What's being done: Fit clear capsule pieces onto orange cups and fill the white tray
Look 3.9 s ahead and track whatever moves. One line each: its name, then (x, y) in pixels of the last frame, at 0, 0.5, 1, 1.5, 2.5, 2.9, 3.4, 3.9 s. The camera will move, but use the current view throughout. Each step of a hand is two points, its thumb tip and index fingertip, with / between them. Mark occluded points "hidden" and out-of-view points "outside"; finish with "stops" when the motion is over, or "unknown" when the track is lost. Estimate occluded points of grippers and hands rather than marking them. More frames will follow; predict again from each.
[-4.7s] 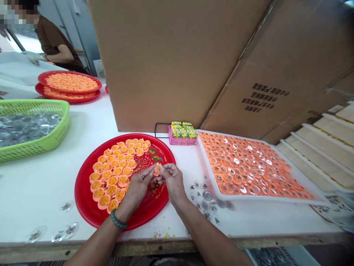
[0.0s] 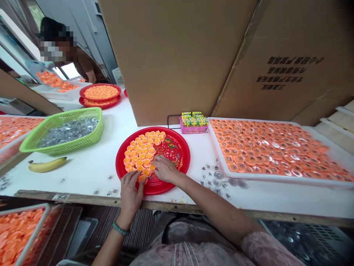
orange cup: (153, 168) (160, 167) (173, 155) (173, 156) (171, 158) stops
left hand: (144, 178)/(142, 171) (149, 167)/(150, 162) (173, 155)/(173, 153) (172, 154)/(174, 152) (172, 155)/(173, 155) stops
right hand: (155, 170)/(152, 167) (160, 168)/(161, 164) (178, 159)/(173, 156) (183, 154)/(178, 153) (206, 170)/(201, 168) (202, 168)/(200, 167) (197, 163)/(197, 160) (203, 165)/(198, 160)

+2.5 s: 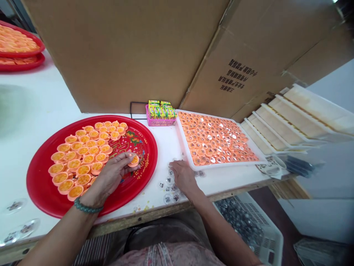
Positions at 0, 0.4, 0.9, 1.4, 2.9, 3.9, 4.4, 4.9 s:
clear capsule piece: hidden hidden hidden (166, 161) (156, 153) (145, 155) (135, 157) (136, 160)
left hand: (135, 156)/(136, 155) (135, 156)/(135, 158) (134, 154)/(133, 156) (133, 155)/(132, 156) (134, 156)/(135, 157) (133, 153)/(134, 153) (141, 163)/(143, 157) (139, 160)/(142, 156)
right hand: (174, 167)/(169, 165) (169, 165)/(167, 163) (165, 160)/(164, 157) (170, 161)/(165, 156) (158, 152)/(155, 152) (148, 156)/(149, 155) (139, 156)/(137, 157) (139, 166)/(135, 155)

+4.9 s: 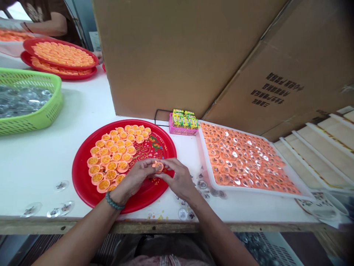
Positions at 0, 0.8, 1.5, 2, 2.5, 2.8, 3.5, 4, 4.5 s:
orange cup: (158, 167) (161, 167) (251, 176) (275, 172) hidden hidden hidden hidden hidden
orange cup: (148, 131) (148, 131) (148, 131) (148, 131) (148, 131) (148, 131) (152, 137) (154, 159) (154, 162)
clear capsule piece: (159, 166) (161, 167) (251, 175) (276, 171) hidden hidden hidden hidden hidden
left hand: (162, 168)/(165, 164) (165, 169)/(163, 156) unknown
right hand: (160, 173)/(158, 161) (159, 175)/(161, 159) (248, 176)/(247, 175) (275, 172)/(275, 172) (273, 158)/(275, 151) (172, 138)/(163, 132) (155, 139)/(150, 136) (154, 162)/(153, 155) (160, 169)/(157, 164)

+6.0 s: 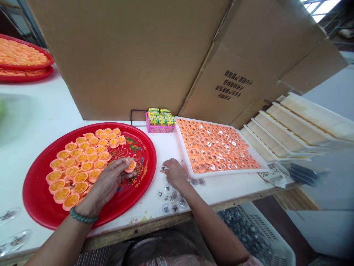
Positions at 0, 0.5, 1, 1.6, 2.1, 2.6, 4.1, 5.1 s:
clear capsule piece: (164, 169) (161, 168) (149, 169) (139, 165) (134, 167) (133, 167) (131, 167) (132, 170)
left hand: (132, 162)/(132, 162) (131, 162)/(134, 161) (133, 164)/(135, 162) (133, 163)/(135, 162) (136, 163)/(139, 161) (139, 169)/(141, 160) (138, 170)/(138, 164) (139, 173)/(141, 164)
right hand: (163, 169)/(162, 167) (159, 169)/(159, 167) (150, 172)/(150, 165) (138, 166)/(140, 162) (135, 165)/(135, 163) (136, 165)/(137, 165) (139, 172)/(131, 161) (137, 177)/(130, 168)

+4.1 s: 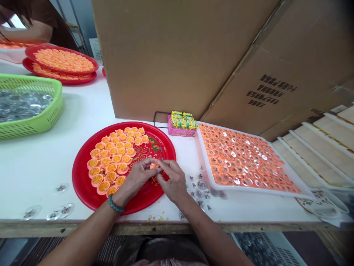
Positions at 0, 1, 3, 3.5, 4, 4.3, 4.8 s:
orange cup: (154, 166) (156, 170) (290, 169) hidden hidden hidden hidden
orange cup: (145, 139) (145, 139) (145, 139) (145, 139) (146, 138) (149, 144) (154, 162)
clear capsule piece: (155, 166) (156, 169) (290, 168) hidden hidden hidden hidden
right hand: (161, 172)/(156, 160) (159, 177)/(155, 167) (287, 167)/(290, 166) (285, 149)/(284, 143) (146, 139)/(144, 136) (147, 146)/(146, 141) (156, 163)/(151, 153)

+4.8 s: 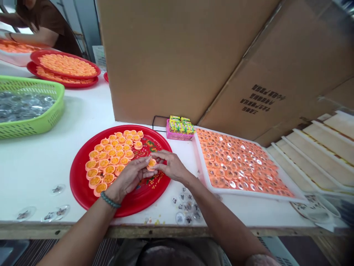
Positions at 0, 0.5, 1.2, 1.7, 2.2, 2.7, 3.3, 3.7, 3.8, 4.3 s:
clear capsule piece: hidden hidden hidden hidden (181, 177) (168, 169) (156, 166) stops
left hand: (150, 160)/(154, 158) (145, 158)/(147, 155) (150, 162)/(151, 162) (148, 160)/(148, 159) (150, 162)/(151, 161) (155, 163)/(155, 163) (161, 170)/(162, 164) stops
right hand: (154, 164)/(149, 155) (157, 174)/(154, 177) (156, 160)/(153, 160) (176, 178)/(170, 174) (183, 176)/(179, 177) (169, 170)/(170, 170) (160, 165)/(155, 163) (159, 173)/(159, 154) (159, 173)/(160, 154) (158, 175)/(161, 156)

